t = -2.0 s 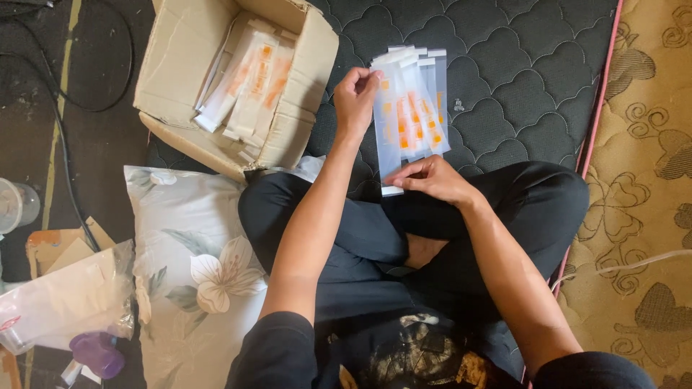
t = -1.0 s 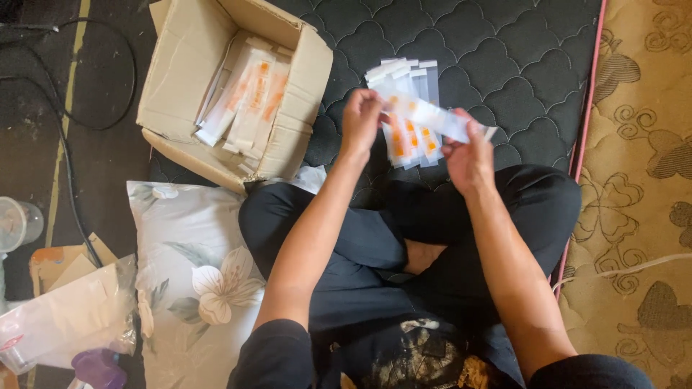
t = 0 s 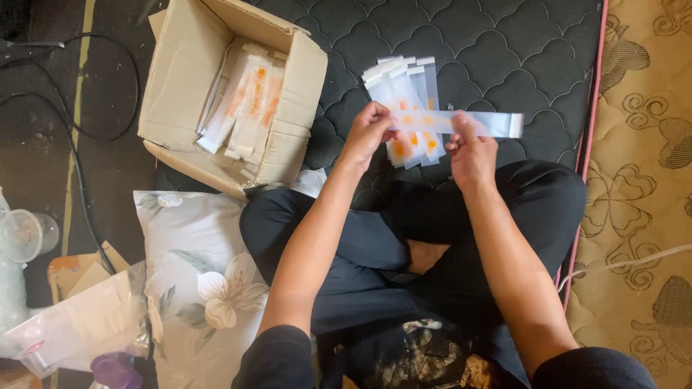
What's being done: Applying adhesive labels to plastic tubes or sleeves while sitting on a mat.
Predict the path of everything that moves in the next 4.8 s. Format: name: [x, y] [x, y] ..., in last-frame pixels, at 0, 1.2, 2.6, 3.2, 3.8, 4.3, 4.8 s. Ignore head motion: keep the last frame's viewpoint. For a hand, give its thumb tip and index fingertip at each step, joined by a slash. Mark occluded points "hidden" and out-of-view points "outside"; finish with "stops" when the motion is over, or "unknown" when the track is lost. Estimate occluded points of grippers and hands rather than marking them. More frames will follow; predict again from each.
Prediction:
translucent plastic sleeve with orange print: [452, 122] [440, 118] [387, 137] [386, 142] [388, 144] [388, 106] [462, 132]
left hand: [395, 121]/[393, 117] [373, 116]/[373, 118] [375, 98]/[374, 94] [376, 99]/[376, 99] [376, 99]/[376, 100] [346, 85]/[348, 84] [430, 139]/[424, 138]
right hand: [459, 119]/[459, 115] [475, 115]/[473, 117] [386, 172]/[384, 175] [387, 198]/[379, 190] [389, 199]/[383, 193] [434, 136]/[435, 133] [431, 132]/[434, 136]

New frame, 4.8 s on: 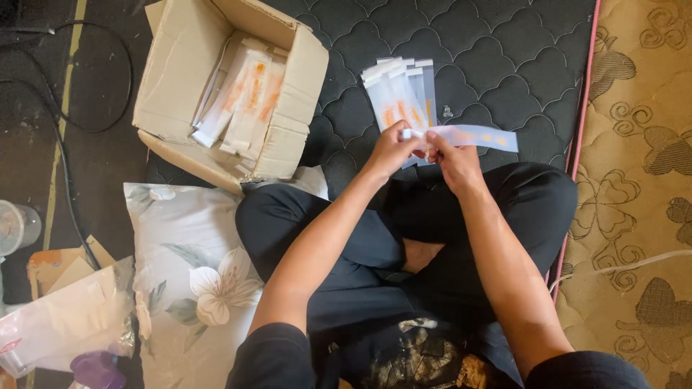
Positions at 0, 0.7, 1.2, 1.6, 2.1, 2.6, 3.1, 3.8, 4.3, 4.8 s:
translucent plastic sleeve with orange print: [460, 135] [410, 118] [411, 119] [409, 119] [415, 130] [433, 157] [404, 154] [390, 144] [390, 143] [384, 135]
left hand: [429, 141]/[423, 139] [362, 113]/[361, 117] [360, 112]/[360, 121] [359, 111]/[359, 122] [374, 141]/[370, 142] [417, 152]/[414, 137] [395, 114]/[394, 111] [380, 102]/[377, 99] [380, 104]/[378, 100] [370, 98]/[369, 96]
right hand: [429, 134]/[432, 138] [462, 120]/[463, 120] [465, 122]/[464, 121] [463, 122]/[462, 120] [464, 119]/[467, 117] [439, 129]/[438, 120] [406, 154]/[412, 135] [392, 189]/[398, 187] [391, 189]/[397, 187] [392, 181]/[393, 176]

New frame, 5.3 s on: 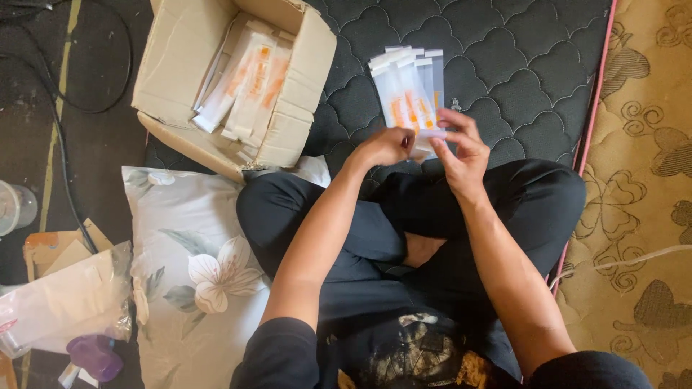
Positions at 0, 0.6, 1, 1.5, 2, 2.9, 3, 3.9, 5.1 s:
translucent plastic sleeve with orange print: [428, 138] [427, 131] [399, 120] [387, 118] [386, 117] [400, 108] [399, 108] [392, 100] [392, 100]
left hand: [408, 152]/[411, 153] [420, 121]/[420, 115] [385, 88]/[386, 86] [377, 85]/[378, 85] [376, 86]/[377, 84] [395, 84]/[396, 83] [398, 85]/[400, 84] [222, 62]/[224, 67] [217, 47]/[221, 57]
right hand: [429, 139]/[432, 134] [440, 125]/[428, 124] [418, 143]/[408, 143] [402, 164]/[396, 170] [401, 169]/[395, 174] [412, 156]/[419, 153] [411, 156]/[422, 152] [290, 115]/[282, 103] [218, 75]/[219, 83]

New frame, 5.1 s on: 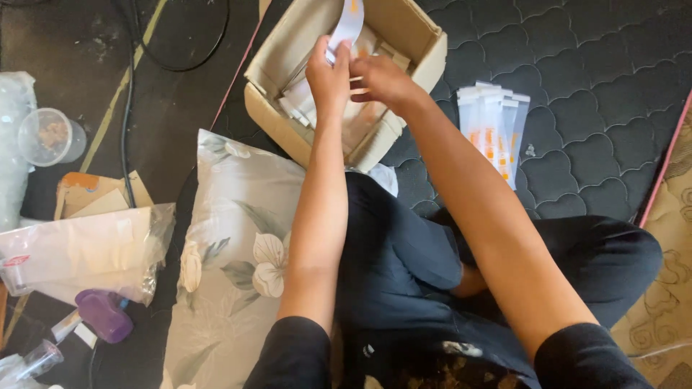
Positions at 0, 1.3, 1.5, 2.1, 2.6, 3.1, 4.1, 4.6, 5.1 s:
translucent plastic sleeve with orange print: [348, 24] [535, 158] [530, 157] [525, 154] [524, 153] [521, 153] [526, 185] [493, 172] [488, 180]
left hand: [344, 44]/[343, 54] [488, 146]/[483, 157] [477, 142]/[475, 147] [470, 134]/[473, 133] [466, 133]/[469, 129] [465, 134]/[469, 131] [536, 162]/[533, 162] [509, 120]/[507, 119] [502, 127]/[500, 125]
right hand: [343, 70]/[339, 78] [590, 169]/[589, 166] [585, 168]/[585, 168] [577, 167]/[578, 168] [580, 166]/[579, 164] [574, 168]/[574, 167] [526, 175]/[536, 163] [481, 206]/[485, 206] [477, 214]/[482, 214]

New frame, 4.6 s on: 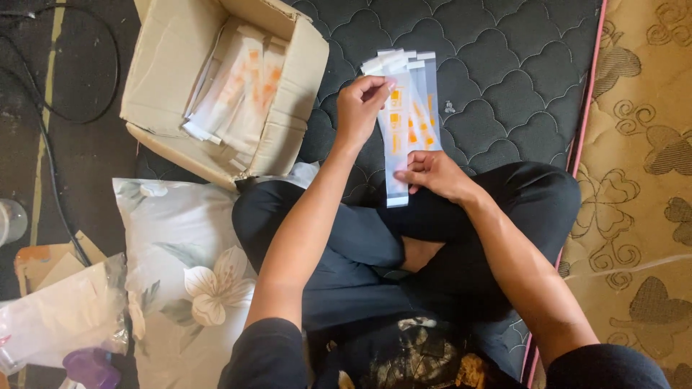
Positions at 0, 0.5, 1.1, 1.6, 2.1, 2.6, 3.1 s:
translucent plastic sleeve with orange print: [397, 140] [396, 149] [396, 148] [397, 142] [440, 110] [460, 131] [432, 112]
left hand: [392, 86]/[392, 85] [391, 94]/[391, 92] [393, 94]/[392, 92] [382, 87]/[382, 85] [380, 112]/[377, 108] [404, 139]/[397, 132] [369, 115]/[367, 112]
right hand: [398, 177]/[403, 174] [396, 185]/[402, 184] [395, 186]/[399, 184] [402, 176]/[406, 173] [488, 112]/[472, 119] [441, 126]/[446, 129] [473, 112]/[475, 113]

